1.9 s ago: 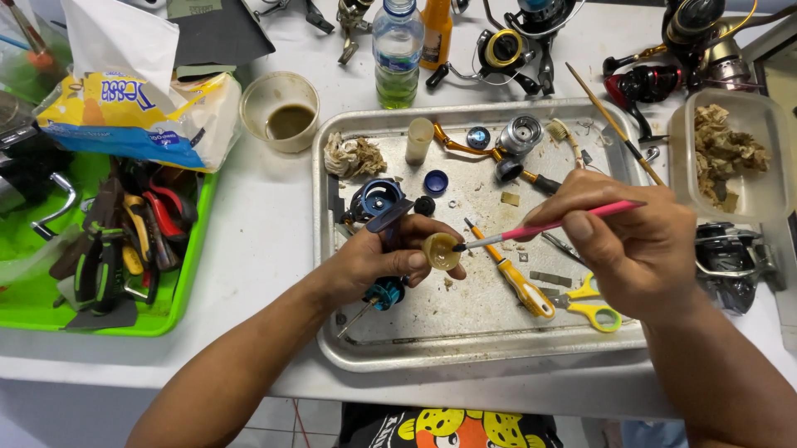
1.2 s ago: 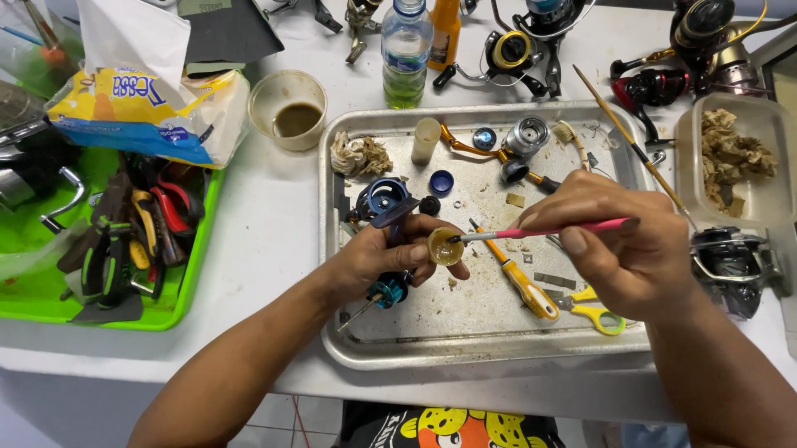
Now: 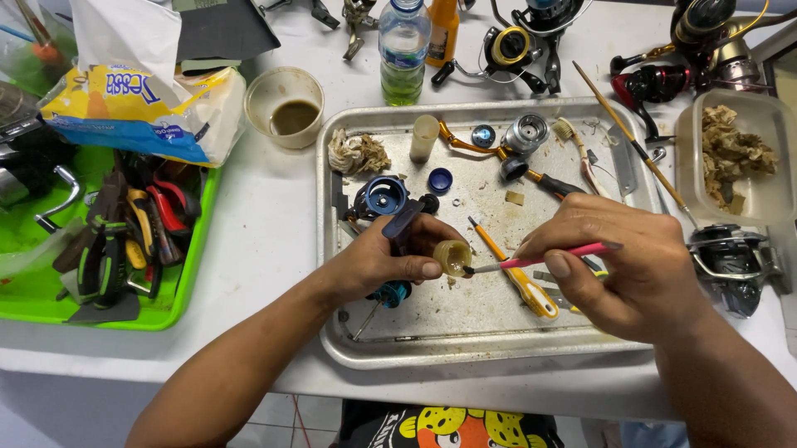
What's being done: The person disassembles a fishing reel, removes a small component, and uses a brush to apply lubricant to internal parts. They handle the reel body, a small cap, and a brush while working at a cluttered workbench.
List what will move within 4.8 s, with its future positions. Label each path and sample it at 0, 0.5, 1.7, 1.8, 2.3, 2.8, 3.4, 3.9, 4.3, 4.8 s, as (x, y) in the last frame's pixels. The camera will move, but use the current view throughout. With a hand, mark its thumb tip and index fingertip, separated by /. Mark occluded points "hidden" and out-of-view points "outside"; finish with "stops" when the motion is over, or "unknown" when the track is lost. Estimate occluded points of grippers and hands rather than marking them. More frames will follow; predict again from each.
pink-handled paintbrush: (540, 258) (533, 272) (535, 264) (531, 271) (524, 278) (524, 278) (520, 275) (516, 279) stops
right hand: (550, 252)/(524, 254) (533, 273)/(515, 264) (545, 268)/(518, 263) (540, 271)/(512, 268) (525, 277)/(506, 271) (527, 278)/(506, 270) (516, 282)/(504, 272) (512, 285)/(498, 273) stops

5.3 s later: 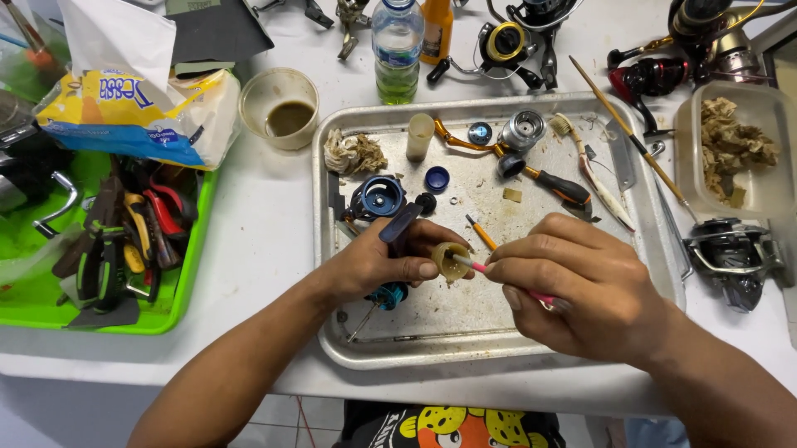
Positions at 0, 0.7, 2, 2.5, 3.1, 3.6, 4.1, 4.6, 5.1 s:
pink-handled paintbrush: (506, 279) (510, 275) (510, 289) (508, 291) (510, 286) (521, 263) (543, 263) (548, 236) (543, 229)
small tan grease cup: (452, 260) (452, 262) (454, 263) (453, 263) (455, 264) (447, 252) (441, 238) (446, 251) (449, 254)
left hand: (435, 272)/(465, 246) (435, 274)/(464, 248) (440, 274)/(465, 250) (439, 274)/(465, 248) (439, 273)/(468, 248) (432, 263)/(463, 240) (424, 248)/(455, 234) (431, 264)/(457, 236) (435, 270)/(457, 238)
right hand: (505, 286)/(492, 271) (507, 281)/(493, 269) (509, 295)/(495, 282) (507, 289)/(493, 278) (504, 291)/(494, 278) (525, 267)/(508, 260) (552, 269)/(527, 260) (557, 230)/(536, 234) (548, 220)/(532, 221)

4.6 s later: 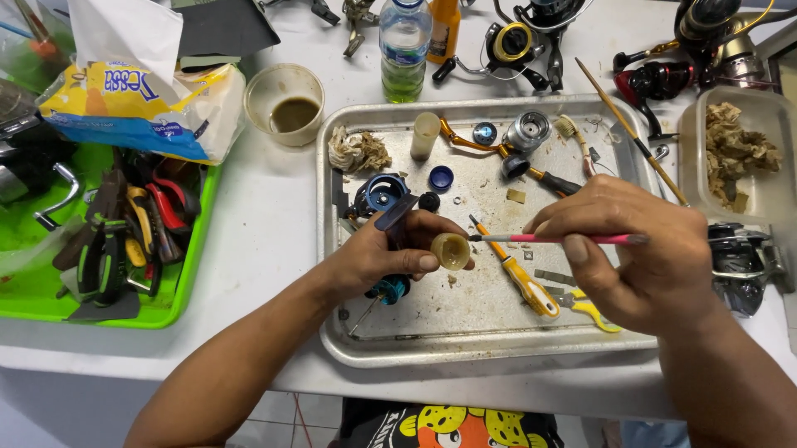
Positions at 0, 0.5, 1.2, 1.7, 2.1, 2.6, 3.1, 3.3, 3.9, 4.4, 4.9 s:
pink-handled paintbrush: (555, 238) (551, 231) (557, 227) (535, 224) (542, 223) (546, 208) (533, 212) (547, 206) (542, 207) (531, 212) (526, 213)
right hand: (565, 232)/(543, 235) (556, 222)/(540, 222) (558, 222)/(551, 226) (545, 208)/(536, 219) (556, 212)/(534, 213) (562, 194)/(538, 198) (552, 201)/(522, 201) (568, 196)/(542, 195) (569, 202)/(546, 200) (553, 202)/(530, 203) (546, 197)/(529, 198)

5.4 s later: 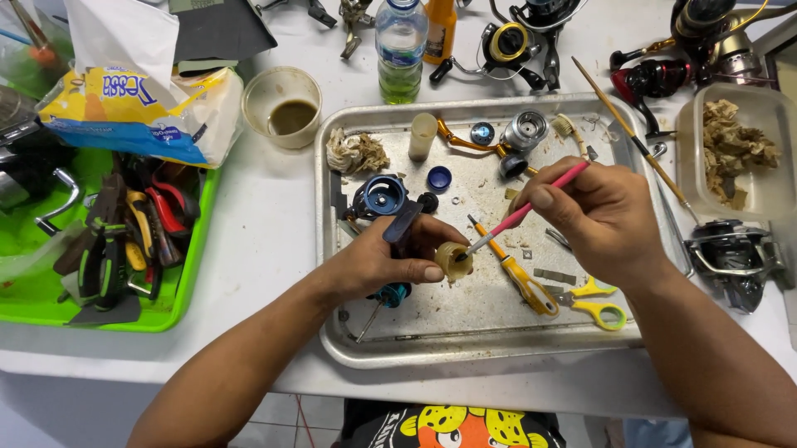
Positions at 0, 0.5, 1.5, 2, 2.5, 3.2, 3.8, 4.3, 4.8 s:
pink-handled paintbrush: (522, 212) (547, 198) (513, 216) (518, 217) (542, 200) (526, 202) (521, 201) (517, 207) (554, 186)
left hand: (440, 276)/(463, 244) (439, 275)/(461, 243) (442, 280)/(462, 249) (441, 277)/(463, 247) (439, 278)/(461, 249) (432, 269)/(458, 245) stops
right hand: (535, 193)/(521, 202) (560, 179)/(551, 188) (518, 196)/(519, 206) (521, 195)/(523, 206) (550, 174)/(550, 192) (543, 179)/(532, 192) (540, 173)/(522, 190) (534, 186)/(524, 197) (575, 169)/(564, 177)

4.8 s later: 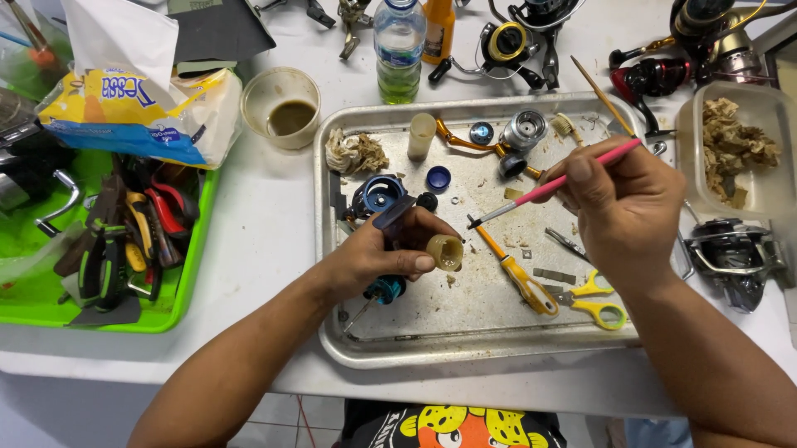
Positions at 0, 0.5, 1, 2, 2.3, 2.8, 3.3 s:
pink-handled paintbrush: (553, 185) (521, 207) (533, 205) (522, 210) (567, 184) (536, 225) (550, 222)
right hand: (574, 168)/(563, 176) (542, 186)/(528, 195) (557, 188)/(540, 185) (537, 195)/(528, 196) (591, 169)/(580, 170) (550, 223)/(545, 215) (570, 211)/(560, 211)

